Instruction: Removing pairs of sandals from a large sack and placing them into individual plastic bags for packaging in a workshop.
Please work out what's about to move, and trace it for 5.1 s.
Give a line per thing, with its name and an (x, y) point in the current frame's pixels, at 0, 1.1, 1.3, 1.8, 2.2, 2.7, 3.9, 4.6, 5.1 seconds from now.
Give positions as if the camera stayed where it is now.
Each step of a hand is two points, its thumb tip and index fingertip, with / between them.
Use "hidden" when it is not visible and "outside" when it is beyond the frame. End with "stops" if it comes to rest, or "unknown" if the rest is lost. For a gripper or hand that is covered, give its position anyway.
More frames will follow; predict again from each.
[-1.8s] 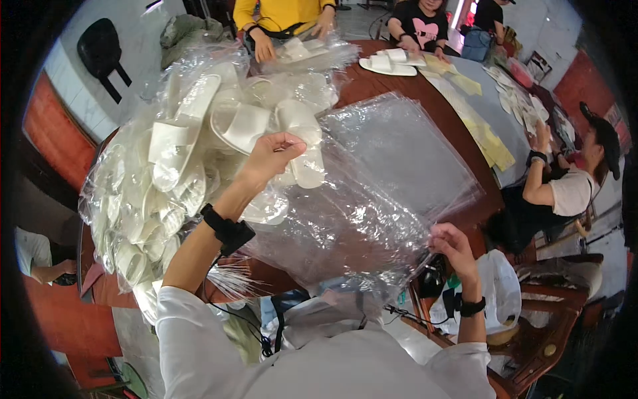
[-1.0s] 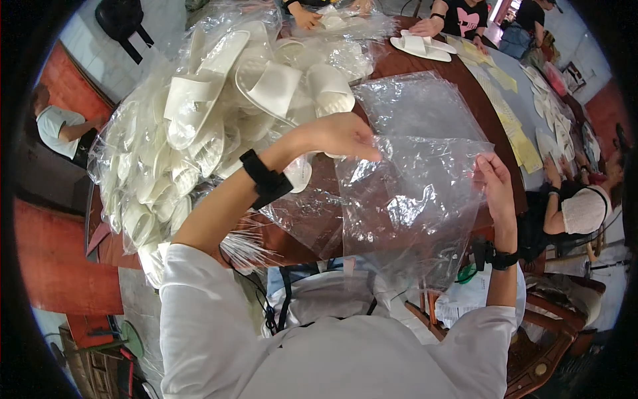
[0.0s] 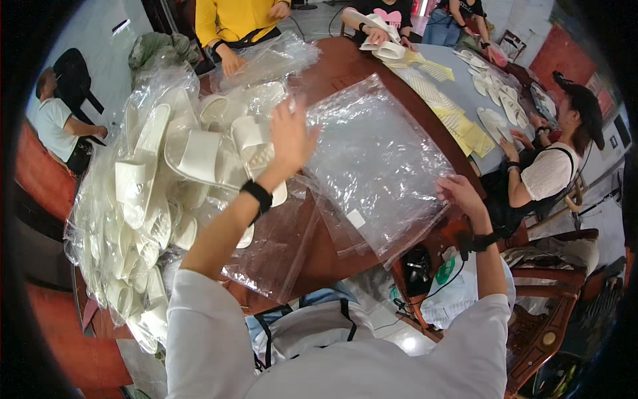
clear plastic bag: (379, 168) (358, 165) (357, 167) (367, 160) (442, 138) (440, 134) hidden hidden hidden
stack of clear plastic bags: (374, 175) (358, 169) (356, 171) (368, 164) (443, 141) (440, 137) (490, 95) hidden hidden
white slide sandal: (202, 157) (202, 157) (202, 157) (202, 157) (202, 157) (202, 157) (254, 247) (273, 276) (273, 277)
white slide sandal: (256, 155) (256, 155) (256, 155) (256, 155) (256, 155) (256, 155) (262, 187) (321, 237) (312, 239)
left hand: (319, 129)/(309, 103) (339, 214)/(324, 202) (333, 211)/(325, 202) (336, 211)/(323, 201) (301, 250)/(303, 225) (231, 228)/(230, 202) (244, 247)/(230, 212) (261, 283)/(250, 249) (278, 254)/(266, 220)
right hand: (441, 178)/(441, 186) (422, 174)/(433, 171) (415, 180)/(424, 179) (423, 167)/(420, 169) (473, 176)/(476, 172) (475, 167)/(474, 170) (285, 167)/(283, 139) (349, 214)/(346, 200) (343, 225)/(338, 205)

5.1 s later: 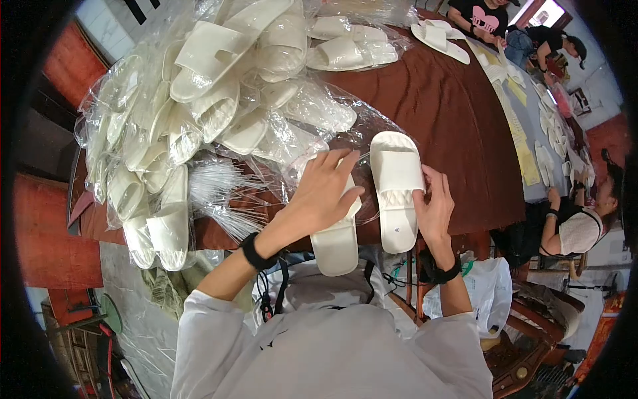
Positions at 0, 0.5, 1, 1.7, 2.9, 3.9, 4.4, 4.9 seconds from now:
white slide sandal: (333, 217) (330, 216) (330, 216) (330, 216) (471, 176) (486, 165) stops
white slide sandal: (397, 191) (385, 199) (386, 202) (386, 202) (496, 165) (508, 170) stops
clear plastic bag: (334, 135) (334, 135) (334, 135) (334, 135) (335, 156) (325, 185) (342, 210) (351, 206)
white slide sandal: (284, 143) (284, 143) (284, 143) (284, 143) (284, 143) (299, 177) (323, 187) (323, 192)
white slide sandal: (321, 110) (321, 110) (321, 110) (321, 110) (321, 110) (338, 139) (367, 170) (367, 177)
thin white plastic tie: (361, 180) (355, 151) (368, 148) (372, 146) (484, 132) hidden hidden hidden
left hand: (354, 194)/(358, 153) (349, 155)/(349, 152) (357, 155)/(356, 155) (360, 151)/(360, 151) (332, 219)/(330, 188) (334, 264)/(350, 260) (308, 170)/(310, 145) (310, 142)/(323, 130)
right hand: (420, 189)/(425, 168) (403, 193)/(408, 173) (382, 156)/(380, 150) (384, 150)/(384, 147) (489, 164)/(496, 174) (380, 151)/(385, 128) (401, 203)/(411, 178) (380, 125)/(383, 121)

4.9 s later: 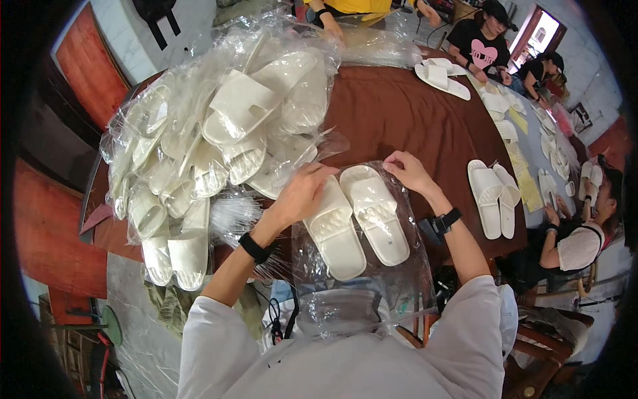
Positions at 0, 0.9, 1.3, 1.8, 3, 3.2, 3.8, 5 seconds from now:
clear plastic bag: (359, 239) (350, 174) (335, 132) (260, 61) (358, 226) (377, 226) (381, 226) (432, 230)
white slide sandal: (334, 227) (319, 197) (304, 184) (317, 191) stops
white slide sandal: (375, 214) (368, 180) (351, 157) (338, 146) stops
left hand: (323, 182)/(334, 171) (324, 83)/(323, 80) (308, 47)/(307, 43) outside (262, 151)/(267, 144) (287, 157)/(291, 150) (415, 144)/(407, 142) (380, 168)/(375, 167)
right hand: (386, 166)/(389, 161) (429, 104)/(427, 96) (412, 137)/(417, 124) (399, 185)/(399, 178) (448, 231)/(428, 237) (444, 248)/(440, 248) (452, 262)/(450, 260) (488, 253)/(491, 252)

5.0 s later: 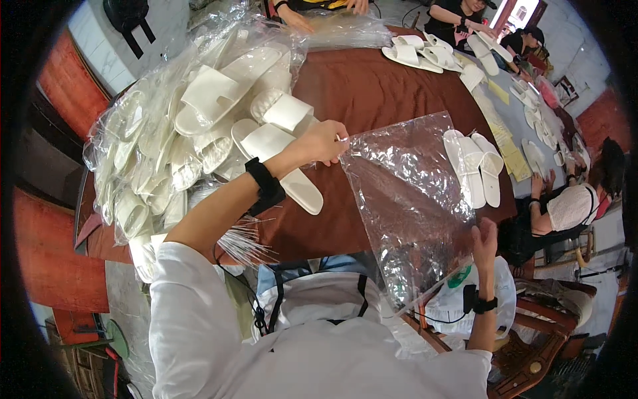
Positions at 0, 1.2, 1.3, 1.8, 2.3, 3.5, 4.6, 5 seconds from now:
clear plastic bag: (411, 204) (414, 163) (412, 164) (408, 161) stops
white slide sandal: (279, 165) (279, 165) (274, 168) (275, 169) (281, 192) (296, 224) stops
white slide sandal: (289, 113) (289, 113) (289, 113) (281, 117) (293, 140) (341, 194) (335, 201) (335, 201)
left hand: (349, 144)/(344, 145) (276, 159)/(264, 117) (273, 167)/(259, 122) (275, 176)/(256, 136) (276, 212)/(253, 168) (333, 169)/(329, 169) stops
right hand: (475, 225)/(478, 224) (368, 186)/(374, 175) (365, 190)/(371, 178) (297, 149)/(302, 132) (313, 171)/(320, 163) (311, 237)/(324, 205) (340, 169)/(342, 165) (340, 169)/(341, 166)

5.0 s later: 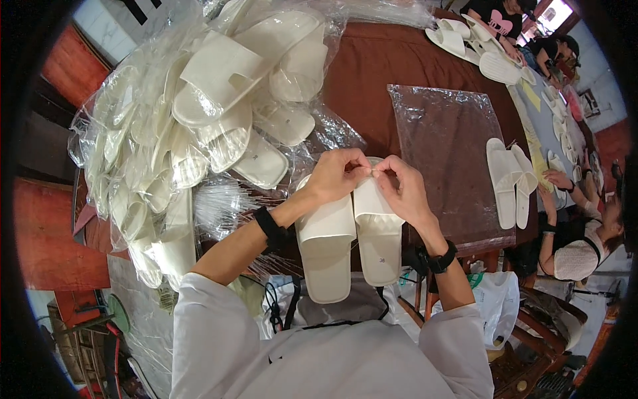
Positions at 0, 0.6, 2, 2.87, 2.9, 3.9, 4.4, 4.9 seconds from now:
white slide sandal: (326, 237) (326, 237) (326, 237) (326, 237) (326, 237) (326, 237) (324, 231) (416, 252)
white slide sandal: (379, 224) (379, 224) (379, 224) (379, 224) (379, 224) (379, 224) (382, 209) (462, 203)
thin white plastic tie: (372, 170) (368, 154) (375, 155) (361, 145) (362, 146) (329, 245) hidden hidden
left hand: (367, 172)/(365, 168) (359, 159)/(359, 156) (371, 161)/(368, 162) (362, 160)/(360, 140) (361, 159)/(359, 139) (319, 245)/(321, 238) (288, 218)/(289, 208) (383, 241)/(385, 221)
right hand: (380, 174)/(381, 170) (386, 173)/(385, 166) (381, 156)/(382, 156) (366, 241)/(367, 232) (357, 251)/(356, 241) (338, 254)/(345, 252) (342, 226)/(356, 211) (454, 246)/(463, 238)

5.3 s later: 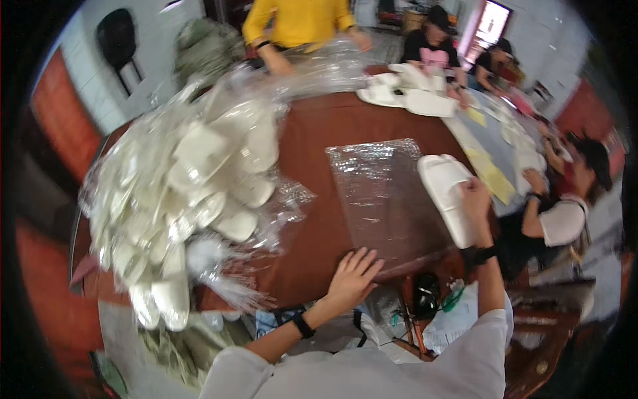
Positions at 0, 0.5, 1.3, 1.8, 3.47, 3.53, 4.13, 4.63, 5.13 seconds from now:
white slide sandal: (447, 199) (441, 186) stops
clear plastic bag: (269, 207) (269, 207) (262, 211) (276, 237) (249, 164) (247, 154) (254, 183) (263, 216) (346, 229)
pair of white slide sandals: (242, 206) (242, 206) (242, 206) (273, 232) (254, 186) (255, 189) (260, 196) stops
left hand: (375, 283)/(381, 259) (374, 285)/(379, 261) (253, 267)/(239, 247) (244, 262)/(237, 253) (226, 67)/(231, 57) (209, 55)/(218, 43) unknown
right hand: (463, 184)/(466, 186) (451, 183)/(454, 173) (284, 206)/(281, 201) (332, 251)/(328, 250) (312, 312)/(305, 287) (313, 312)/(305, 287) (331, 281)/(330, 257) (354, 280)/(362, 245) (423, 253)/(423, 256)

